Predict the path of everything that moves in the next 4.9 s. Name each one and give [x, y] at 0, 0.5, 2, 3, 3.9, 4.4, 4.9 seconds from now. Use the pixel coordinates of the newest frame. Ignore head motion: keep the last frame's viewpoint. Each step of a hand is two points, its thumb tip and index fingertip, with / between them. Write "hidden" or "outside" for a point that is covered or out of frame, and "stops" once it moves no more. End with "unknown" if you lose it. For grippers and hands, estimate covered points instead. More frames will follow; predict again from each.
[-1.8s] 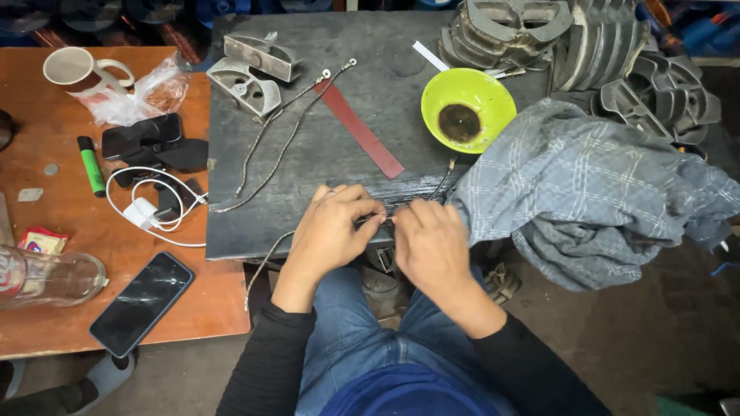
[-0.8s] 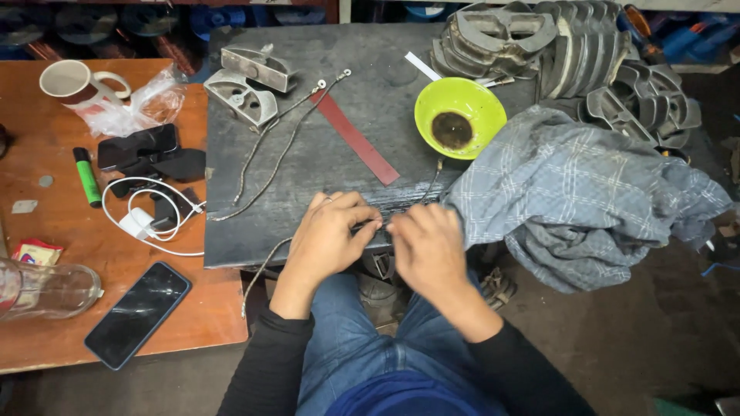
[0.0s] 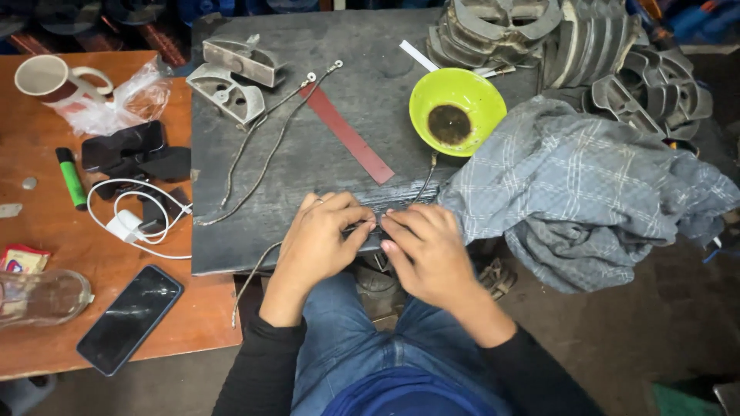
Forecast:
grey plaid cloth: [580, 185] [583, 189] [583, 190] [600, 188] [587, 187] stops
right hand: [385, 243]/[380, 225] [380, 267]/[388, 229] [365, 288]/[379, 236] [434, 187]/[432, 189] [404, 230]/[418, 201] [382, 261]/[396, 219] [364, 284]/[379, 239]

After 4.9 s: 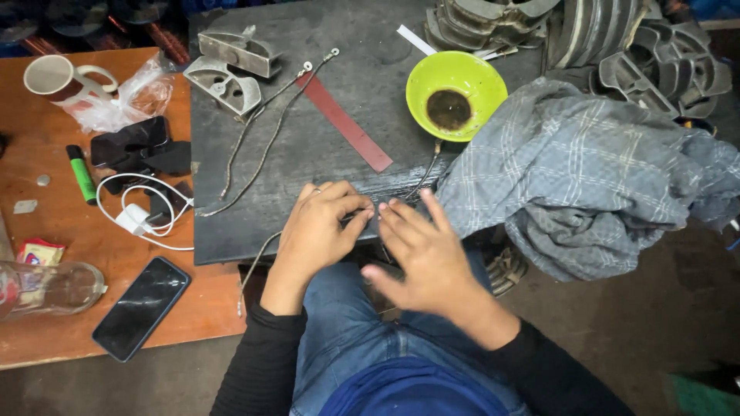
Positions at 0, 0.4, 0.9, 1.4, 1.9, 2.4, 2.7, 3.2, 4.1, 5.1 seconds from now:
grey plaid cloth: [586, 172] [580, 172] [581, 170] [585, 173] [584, 174] [624, 173] [627, 156] [621, 155] [631, 159] [589, 165]
braided metal wire with ring terminal: [343, 220] [344, 220] [341, 220] [341, 220] [343, 221] [343, 222] [339, 222] [338, 222] [340, 223] [320, 222]
left hand: [368, 216]/[373, 210] [369, 218]/[372, 211] [369, 215]/[373, 210] [368, 216]/[372, 210] [367, 218]/[372, 212] [369, 212]/[370, 215] [368, 213]/[369, 215] [365, 217]/[369, 214] [364, 219]/[370, 217] [385, 220]/[386, 216]
right hand: [363, 272]/[377, 228] [372, 262]/[379, 228] [401, 237]/[406, 206] [393, 240]/[407, 203] [366, 260]/[377, 220] [551, 103]/[561, 100] [462, 95]/[457, 86] [449, 110]/[443, 103] [477, 93]/[458, 84] [426, 197]/[425, 197]

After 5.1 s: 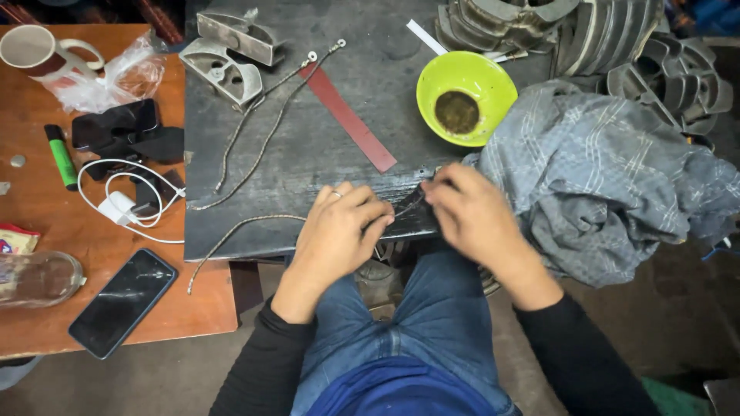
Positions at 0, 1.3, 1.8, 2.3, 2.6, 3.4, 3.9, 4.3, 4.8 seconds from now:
braided metal wire with ring terminal: [320, 221] [320, 222] [319, 220] [319, 222] [333, 223] [345, 221] [344, 221] [344, 221] [338, 225]
left hand: [388, 221]/[389, 217] [387, 222]/[392, 217] [387, 221]/[392, 216] [384, 223]/[387, 216] [378, 225]/[377, 220] [364, 222]/[367, 219] [364, 220]/[367, 218] [364, 223]/[369, 219] [361, 228]/[369, 223]
right hand: [430, 199]/[429, 199] [444, 183]/[442, 186] [412, 225]/[407, 227] [415, 226]/[409, 204] [369, 280]/[385, 219] [415, 242]/[435, 195] [389, 253]/[410, 205] [415, 236]/[436, 191] [398, 253]/[413, 201]

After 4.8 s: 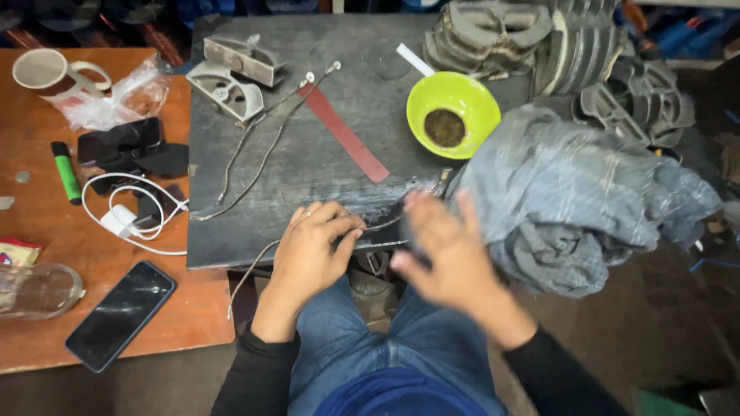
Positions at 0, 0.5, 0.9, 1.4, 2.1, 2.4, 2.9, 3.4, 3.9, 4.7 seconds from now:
grey plaid cloth: [578, 193] [573, 196] [569, 195] [570, 193] [580, 190] [565, 189] [563, 193] [565, 194] [576, 188] [556, 192]
braided metal wire with ring terminal: [334, 232] [334, 232] [334, 234] [334, 232] [335, 239] [335, 239] [333, 241] [334, 240] [309, 251] [296, 259]
left hand: [356, 235]/[363, 230] [357, 232]/[363, 226] [358, 232]/[361, 226] [358, 230]/[362, 226] [361, 241]/[366, 237] [363, 241]/[369, 235] [363, 238]/[368, 234] [363, 240]/[368, 236] [340, 238]/[347, 236] [326, 253]/[336, 249]
right hand: [392, 259]/[405, 210] [385, 269]/[401, 211] [354, 298]/[375, 229] [366, 293]/[377, 230] [454, 207]/[449, 204] [393, 265]/[391, 245] [383, 281]/[382, 250] [381, 275]/[376, 245] [486, 209]/[479, 197] [369, 268]/[372, 230]

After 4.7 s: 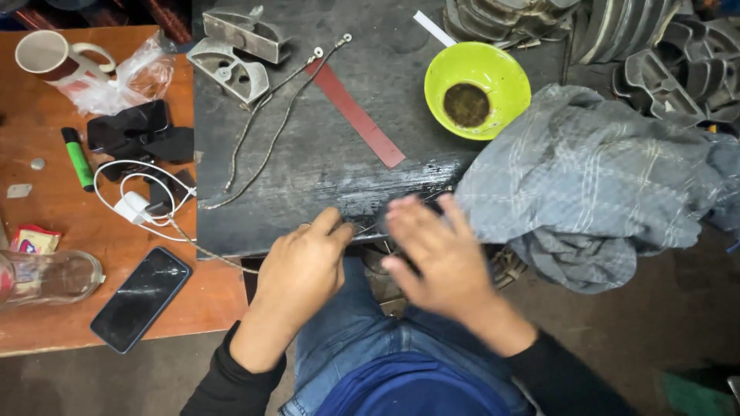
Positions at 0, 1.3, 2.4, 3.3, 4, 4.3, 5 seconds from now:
left hand: [337, 244]/[348, 239] [350, 234]/[355, 235] [352, 236]/[358, 234] [351, 235]/[359, 229] [349, 234]/[360, 226] stops
right hand: [382, 261]/[386, 220] [385, 251]/[409, 209] [382, 252]/[400, 214] [407, 216]/[409, 220] [395, 215]/[394, 220] [393, 224]/[390, 227] [399, 215]/[403, 219]

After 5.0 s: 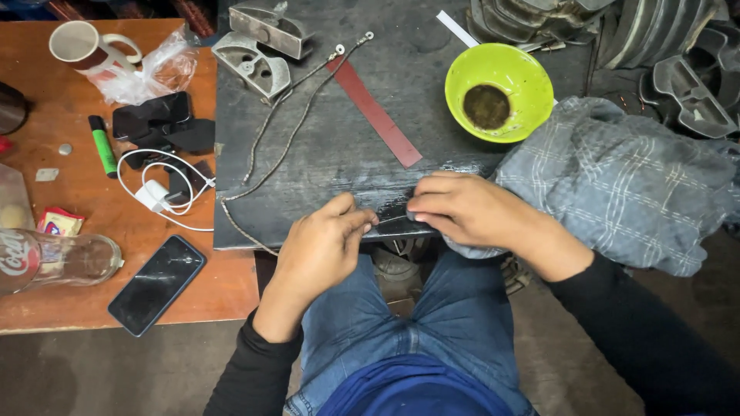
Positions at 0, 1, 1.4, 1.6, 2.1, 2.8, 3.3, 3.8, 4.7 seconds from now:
grey plaid cloth: [613, 187] [619, 190] [636, 191] [623, 190] [639, 193] [622, 193] [615, 191] [630, 194] [624, 196]
right hand: [415, 215]/[418, 218] [433, 213]/[433, 214] [460, 211]/[464, 213] [403, 220]/[405, 224] [461, 212]/[466, 214] [401, 217]/[406, 221] [404, 212]/[411, 217] [431, 209]/[436, 211] [398, 215]/[401, 220]

